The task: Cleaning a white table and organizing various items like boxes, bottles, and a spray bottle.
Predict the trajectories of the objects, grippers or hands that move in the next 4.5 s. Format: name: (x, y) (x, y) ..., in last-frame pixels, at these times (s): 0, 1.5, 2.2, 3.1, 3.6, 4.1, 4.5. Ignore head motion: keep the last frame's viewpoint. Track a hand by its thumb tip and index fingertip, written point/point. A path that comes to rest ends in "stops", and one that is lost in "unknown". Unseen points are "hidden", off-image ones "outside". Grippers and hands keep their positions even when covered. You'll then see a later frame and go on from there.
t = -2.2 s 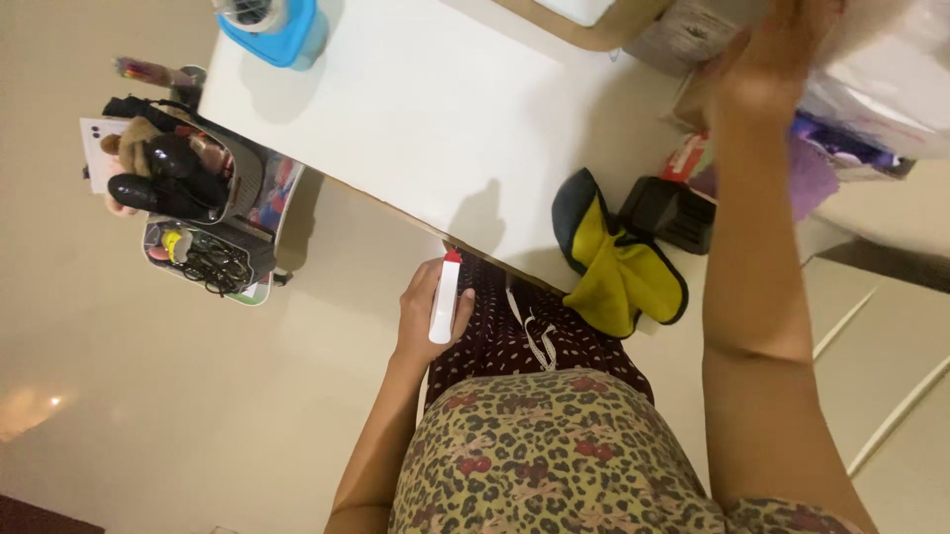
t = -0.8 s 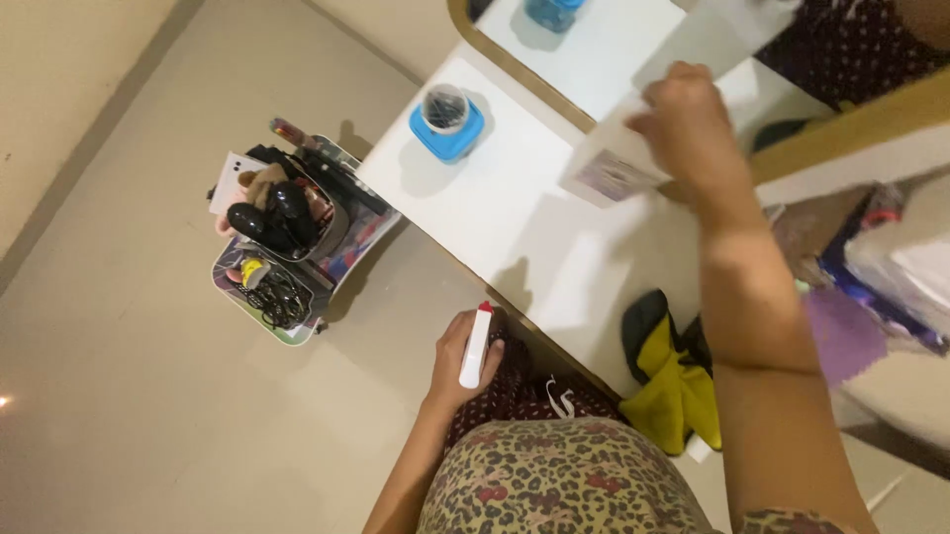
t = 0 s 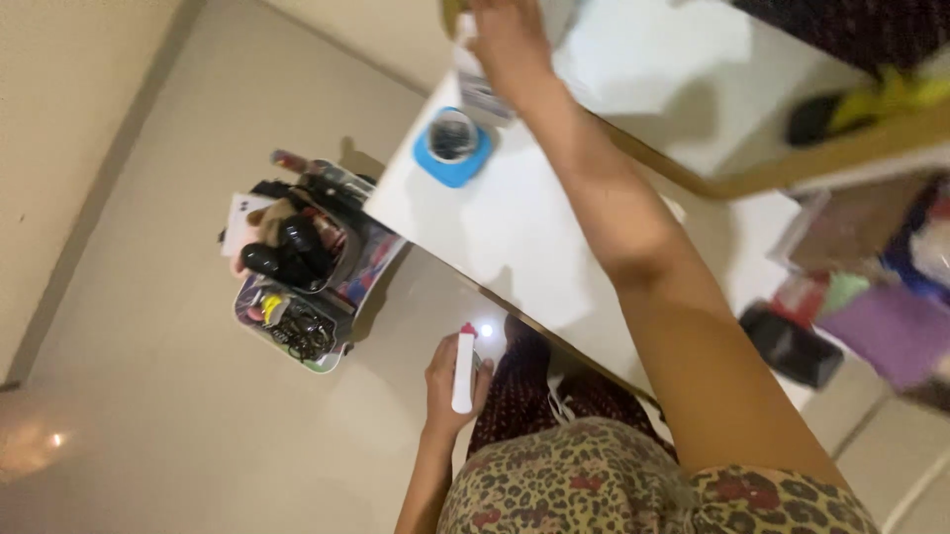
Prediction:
green spray bottle with white and red trigger: (465, 371) (610, 357) (567, 464) stops
white plastic jug: (482, 77) (453, 162) stops
black item in clear plastic bag: hidden outside outside (453, 349) (456, 297) (457, 298) (380, 448)
clear box of white cotton pads: outside outside outside outside (923, 424) (690, 463) (454, 501)
left hand: (485, 359)/(473, 330) (597, 361)/(605, 301) (845, 497)/(883, 434) (447, 331)/(416, 320) (438, 284)/(417, 295) (443, 270)/(406, 264) (483, 317)/(459, 278)
right hand: (473, 36)/(471, 6) outside outside unknown

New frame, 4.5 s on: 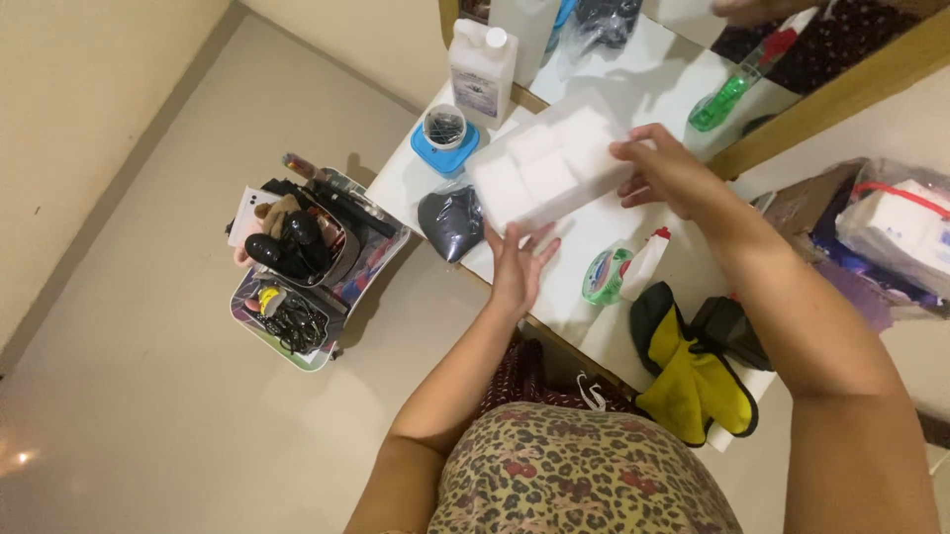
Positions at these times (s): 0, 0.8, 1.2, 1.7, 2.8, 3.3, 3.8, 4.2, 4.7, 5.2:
clear box of white cotton pads: (549, 160) (514, 174) (551, 199) stops
clear zip bag with red stripe: (898, 223) (837, 230) (822, 221) (656, 165) (498, 148) (541, 174) stops
dark blue tissue pack: (853, 255) (853, 255) (853, 255) (853, 255) (815, 230) (831, 172) (534, 134) (515, 136) (492, 153) (529, 122)
open cardboard box holding tape roll: (809, 215) (809, 215) (809, 215) (809, 215) (809, 215) (809, 215) (809, 215) (809, 215) (809, 215) (814, 254)
left hand: (516, 223)/(491, 207) (470, 156)/(453, 171) (467, 161)/(472, 165) (574, 232)/(545, 132) (473, 188)/(430, 179) (589, 238)/(539, 139) (505, 160)/(474, 131) (512, 207)/(496, 168) (476, 214)/(493, 181) (495, 233)/(478, 188)
right hand: (616, 146)/(629, 139) (932, 264)/(907, 277) (863, 249)/(872, 266) (719, 200)/(762, 184) (856, 253)/(874, 253) (894, 189)/(901, 193) (659, 203)/(675, 152) (922, 312)/outside (831, 313)/(839, 301) (827, 298)/(816, 292)

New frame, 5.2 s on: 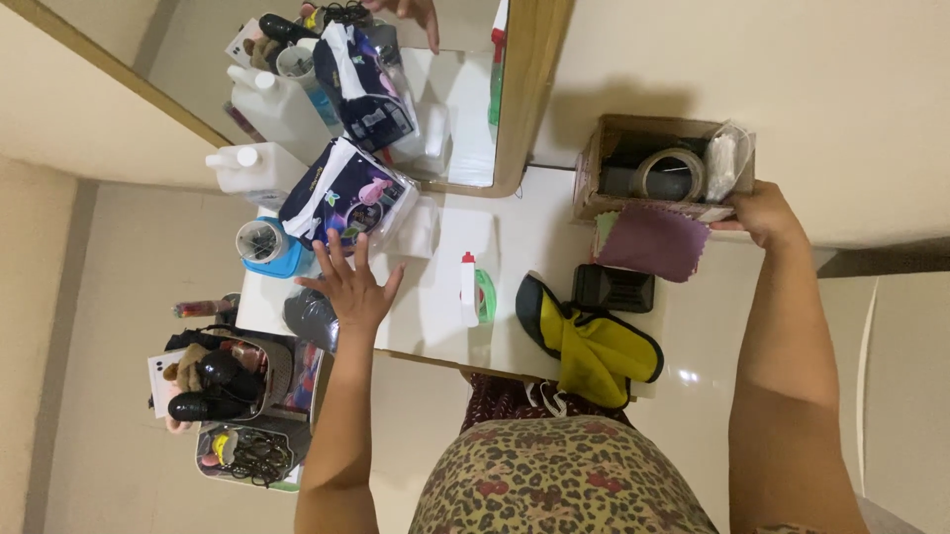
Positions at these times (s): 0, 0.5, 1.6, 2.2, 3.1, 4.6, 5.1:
open cardboard box holding tape roll: (665, 169) (685, 154) (633, 113) (259, 275) (401, 310) (382, 270) (382, 270)
red and white box topped with purple cloth: (652, 242) (652, 242) (652, 242) (652, 242) (652, 242) (482, 197) (491, 213)
left hand: (403, 263)/(361, 233) (541, 243)/(518, 200) (524, 122)/(518, 139) (224, 328)/(234, 328) (355, 319)/(355, 320) (499, 351)/(493, 327) (501, 343)/(500, 320)
right hand: (724, 194)/(715, 192) (738, 183)/(725, 178) (741, 164)/(714, 141) (461, 241)/(458, 233) (466, 324)/(471, 301) (504, 211)/(470, 164) (510, 208)/(456, 204)

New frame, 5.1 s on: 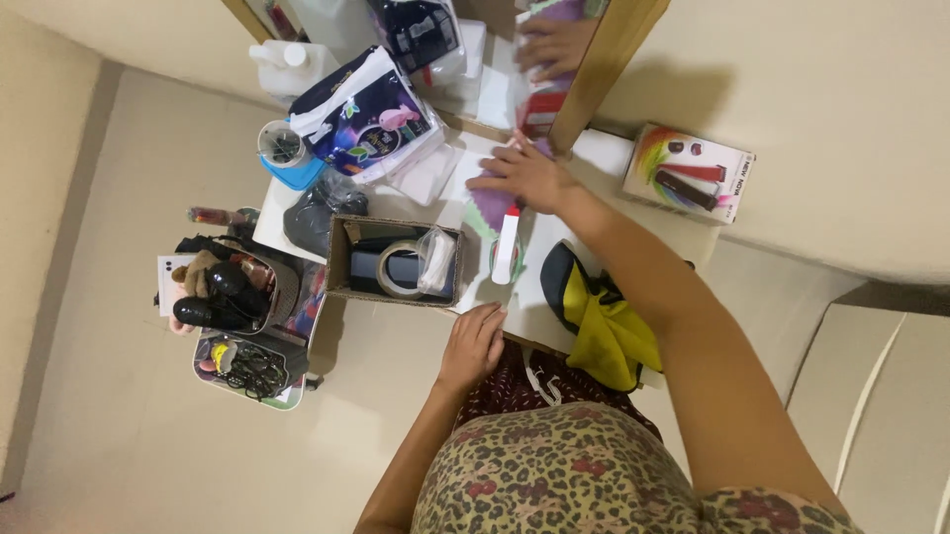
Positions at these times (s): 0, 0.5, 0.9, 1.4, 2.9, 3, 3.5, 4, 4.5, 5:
red and white box topped with purple cloth: (500, 193) (473, 170) stops
rainbow hair trimmer box: (689, 174) (668, 151) (653, 151) (657, 151) (325, 307) stops
left hand: (499, 333)/(501, 310) (504, 341)/(508, 317) (513, 341)/(520, 316) (507, 344)/(515, 317) (366, 360)/(334, 337) (366, 366)/(338, 342) (483, 473)/(505, 450) (491, 505)/(508, 481) (484, 487)/(503, 464) (526, 417)/(534, 391)
right hand: (522, 191)/(466, 182) (660, 180)/(669, 129) (657, 212)/(678, 124) (669, 210)/(683, 139) (389, 374)/(391, 346) (403, 385)/(409, 368) (549, 493)/(561, 473) outside (596, 530)/outside (610, 430)/(617, 427)

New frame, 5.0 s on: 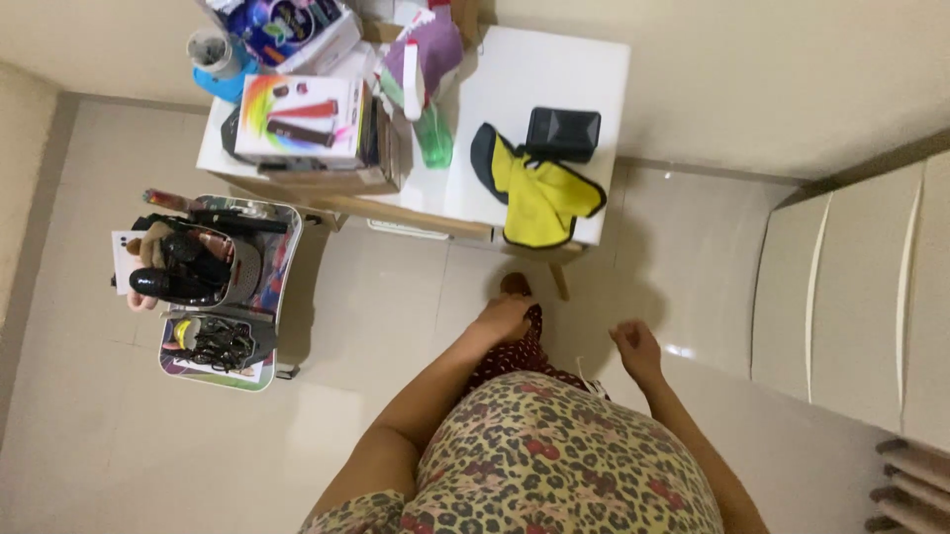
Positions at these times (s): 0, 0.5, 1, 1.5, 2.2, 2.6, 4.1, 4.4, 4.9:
black slotted plastic case: (563, 133) (586, 107) (566, 120) (540, 105) (502, 153) (458, 178) stops
left hand: (528, 322)/(533, 300) (542, 223)/(547, 196) (537, 204)/(529, 189) (569, 211)/(551, 197) (540, 175)/(484, 161) (529, 160)/(477, 151) (447, 223)/(403, 235) (446, 217)/(404, 223) (499, 180)/(491, 161)
right hand: (612, 327)/(618, 327) (596, 146)/(604, 95) (584, 143)/(563, 82) (569, 116)/(532, 57) (512, 157)/(490, 111) (542, 9)/outside outside unknown

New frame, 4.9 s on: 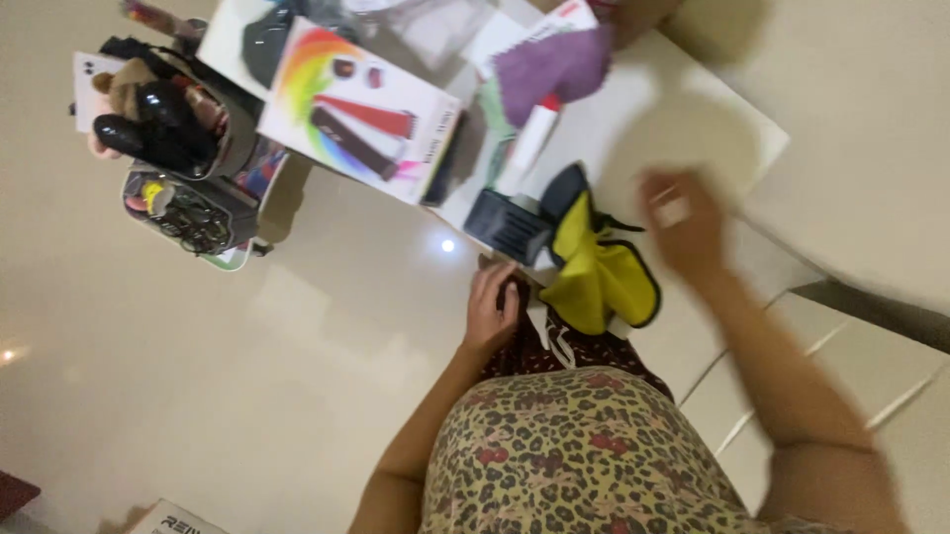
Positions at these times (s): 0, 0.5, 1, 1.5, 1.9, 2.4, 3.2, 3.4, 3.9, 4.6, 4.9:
green spray bottle with white and red trigger: (522, 148) (486, 154) (554, 196) (597, 296) (586, 311) (608, 279) (586, 315) (582, 315) (590, 318) (602, 315) (600, 315)
yellow and gray cleaning cloth: (597, 264) (664, 283) (733, 318) (761, 309) (752, 273) (726, 223) (631, 169) (633, 214) (619, 164) (650, 178) (675, 174)
left hand: (512, 285)/(512, 264) (523, 167)/(485, 134) (601, 205)/(610, 165) (657, 271)/(641, 257) (641, 274)/(621, 264) (661, 262)/(638, 240) (631, 293)/(616, 270) (628, 295)/(615, 270) (637, 298)/(626, 272) (656, 294)/(643, 267) (655, 290)/(639, 265)
right hand: (644, 193)/(650, 178) (674, 309)/(681, 293) (756, 332)/(763, 321) (784, 321)/(791, 306) (772, 283)/(782, 268) (709, 261)/(725, 235) (576, 191)/(576, 154) (596, 266)/(587, 246) (566, 175)/(571, 132) (597, 208)/(610, 174) (634, 165)/(663, 141)

